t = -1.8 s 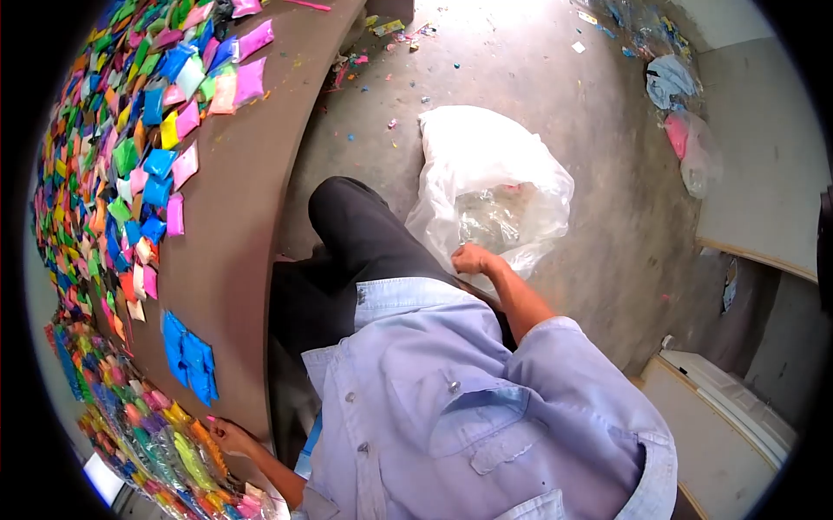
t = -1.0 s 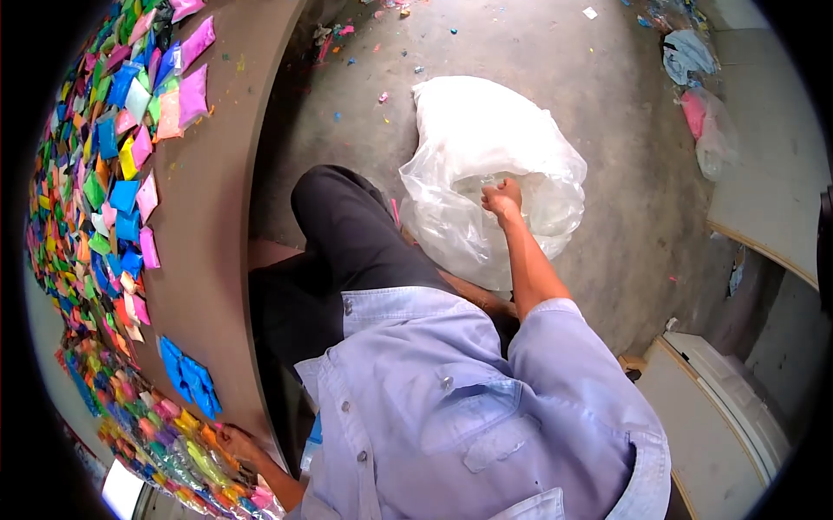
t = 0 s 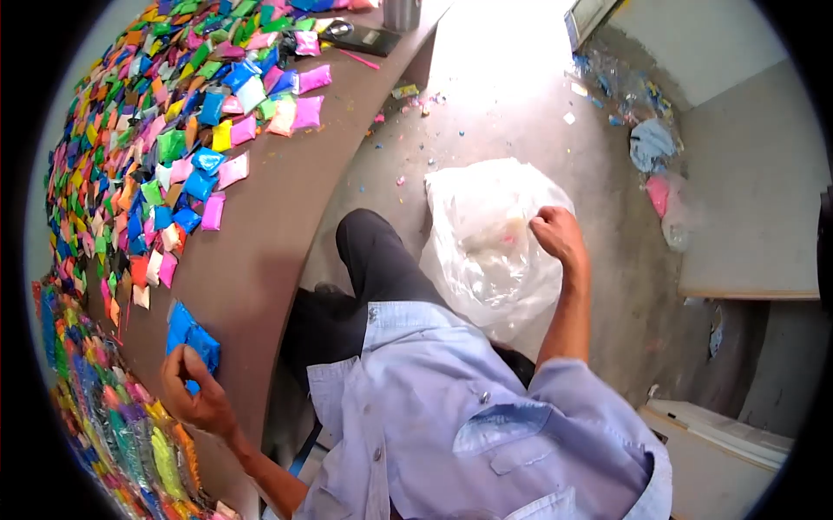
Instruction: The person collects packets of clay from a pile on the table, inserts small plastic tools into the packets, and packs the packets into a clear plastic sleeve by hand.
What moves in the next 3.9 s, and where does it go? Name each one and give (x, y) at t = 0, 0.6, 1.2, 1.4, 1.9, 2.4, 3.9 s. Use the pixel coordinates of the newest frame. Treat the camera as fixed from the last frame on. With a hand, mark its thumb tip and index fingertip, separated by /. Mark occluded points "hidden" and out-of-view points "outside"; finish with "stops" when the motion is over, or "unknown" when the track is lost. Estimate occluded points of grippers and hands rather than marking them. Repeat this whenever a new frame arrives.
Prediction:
clear plastic sleeve: (505, 247) (302, 252) (278, 261) (275, 270) (253, 296) (185, 301) (267, 254)
left hand: (181, 352)/(173, 345) (311, 318)/(270, 266) (263, 319)/(244, 292) (241, 326)/(252, 294) (236, 331)/(240, 331) (197, 330)/(167, 325) (345, 369)/(336, 350)
right hand: (538, 221)/(540, 223) (341, 198)/(334, 219) (303, 184)/(291, 193) (286, 214)/(280, 220) (261, 234)/(254, 236) (256, 221)/(257, 182) (263, 114)/(258, 149)

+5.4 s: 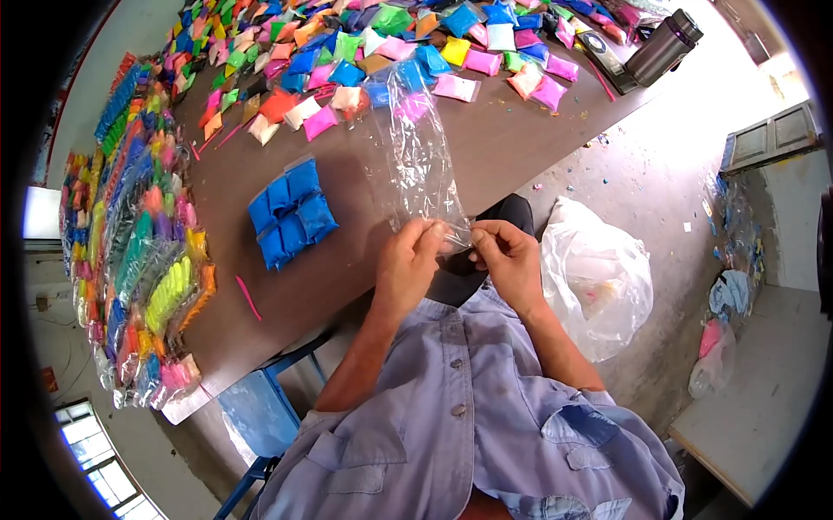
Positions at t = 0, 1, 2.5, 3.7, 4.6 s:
clear plastic sleeve: (416, 156) (416, 182) (446, 189) (433, 203) (387, 188)
left hand: (437, 227)/(444, 230) (401, 226)/(407, 210) (438, 160)/(426, 125) (409, 174)/(390, 143) (310, 210)/(298, 201)
right hand: (475, 232)/(467, 230) (497, 217)/(491, 218) (503, 242)/(500, 242) (502, 255)/(501, 255) (458, 228)/(455, 228)

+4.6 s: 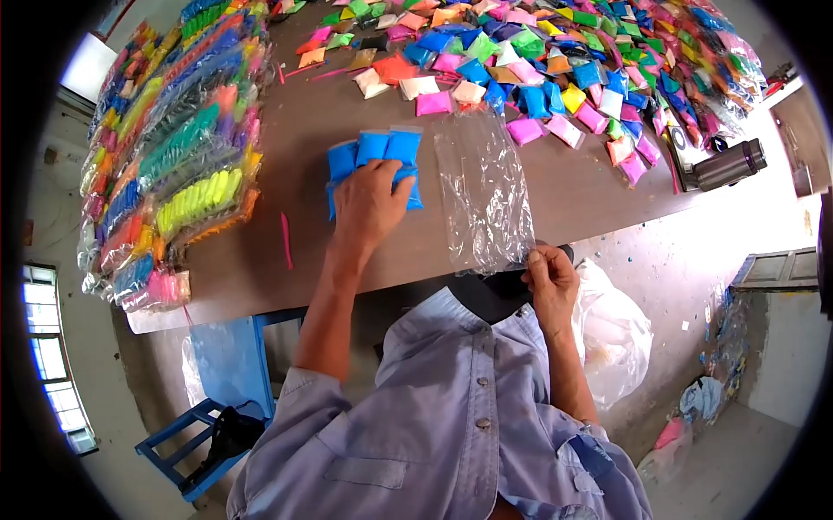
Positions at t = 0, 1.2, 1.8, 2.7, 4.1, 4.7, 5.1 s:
clear plastic sleeve: (484, 192) (481, 181) (489, 177) (486, 171) (489, 148) (487, 171) (491, 169)
blue clay packet: (406, 186) (486, 219) (496, 230) (500, 235) (514, 224) stops
left hand: (406, 180)/(395, 167) (490, 227)/(482, 212) (482, 240)/(484, 224) (494, 246)/(495, 229) (500, 229)/(505, 215) (429, 199)/(425, 183) (411, 191)/(402, 170)
right hand: (535, 253)/(530, 252) (529, 250)/(532, 244) (502, 236)/(521, 216) (521, 230)/(529, 205) (535, 212)/(536, 202) stops

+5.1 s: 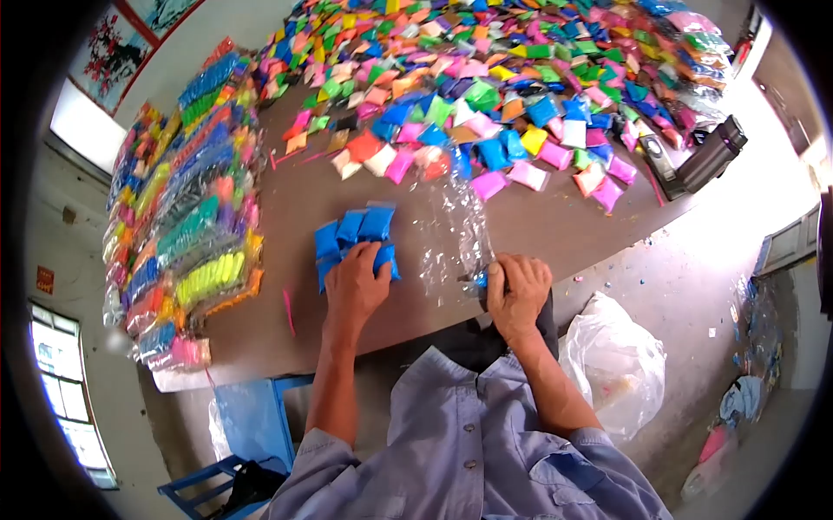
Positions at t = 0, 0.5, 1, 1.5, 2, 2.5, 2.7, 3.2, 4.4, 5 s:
blue clay packet: (387, 261) (393, 258) (469, 262) (472, 270) (481, 268) (473, 272) stops
blue clay packet: (358, 280) (358, 280) (358, 280) (358, 280) (358, 280) (367, 292) (371, 295) (391, 278) (476, 253) (474, 258)
left hand: (385, 262)/(375, 243) (394, 263)/(384, 246) (467, 266)/(457, 254) (466, 278)/(465, 263) (464, 279)/(465, 263) (365, 286)/(354, 274) (370, 288)/(356, 267) (384, 283)/(378, 279) (459, 261)/(461, 252) (351, 271)/(345, 265)
right hand: (497, 266)/(499, 259) (496, 267)/(500, 259) (496, 266)/(497, 259) (490, 259)/(494, 249) (487, 260)/(495, 251) (487, 258)/(495, 251) (491, 260)/(497, 251) (489, 261)/(496, 251) (494, 253)/(497, 241) (492, 253)/(495, 241)

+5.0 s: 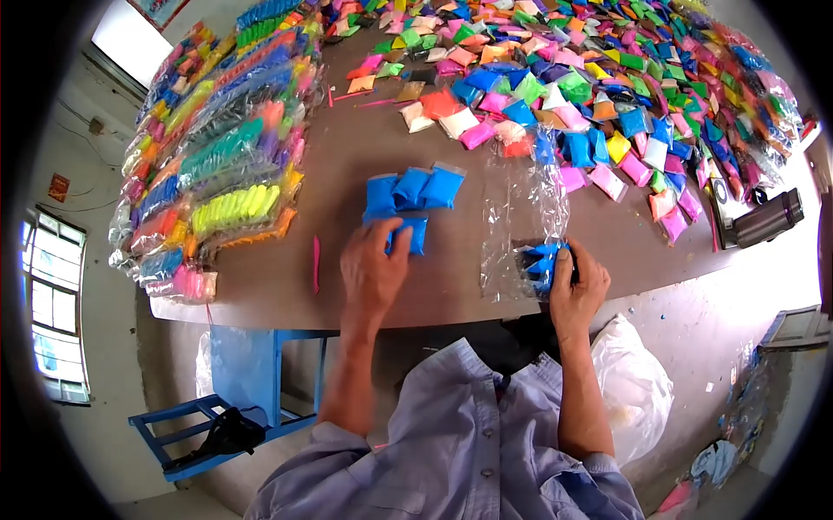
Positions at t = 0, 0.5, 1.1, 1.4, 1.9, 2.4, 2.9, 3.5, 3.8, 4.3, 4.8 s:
blue clay packet: (410, 237) (418, 238) (421, 259) (437, 276) (434, 282) (438, 273) (545, 237) stops
blue clay packet: (395, 231) (395, 231) (395, 231) (395, 231) (395, 231) (395, 231) (395, 231) (395, 231) (395, 231) (415, 256) (530, 223)
left hand: (405, 235)/(399, 226) (419, 250)/(411, 228) (422, 254)/(419, 233) (430, 258)/(429, 238) (434, 279)/(417, 258) (438, 276)/(428, 262) (526, 240)/(528, 221) (530, 254)/(536, 240) (473, 246)/(472, 228) (410, 252)/(402, 231) (515, 229)/(509, 217)
right hand: (564, 254)/(569, 241) (564, 257)/(569, 244) (565, 256)/(570, 243) (564, 255)/(568, 241) (565, 256)/(569, 242) (565, 256)/(570, 242) (565, 252)/(573, 229) (557, 253)/(564, 232) (561, 251)/(565, 233) (561, 252)/(566, 234) (566, 252)/(577, 226)

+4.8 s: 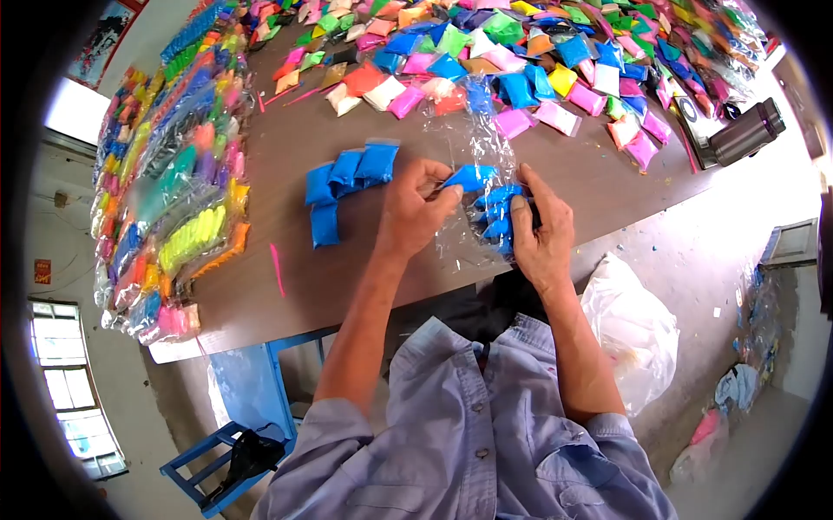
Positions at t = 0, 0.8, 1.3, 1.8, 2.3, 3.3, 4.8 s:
blue clay packet: (469, 178) (493, 179) stops
blue clay packet: (324, 224) (324, 224) (324, 224) (331, 243) (432, 167) (489, 162) (492, 165)
left hand: (458, 189)/(449, 177) (460, 186)/(466, 176) (409, 198)/(406, 183) (324, 240)/(310, 224) (430, 181)/(420, 162) (467, 178)/(472, 156) (377, 168)/(372, 157)

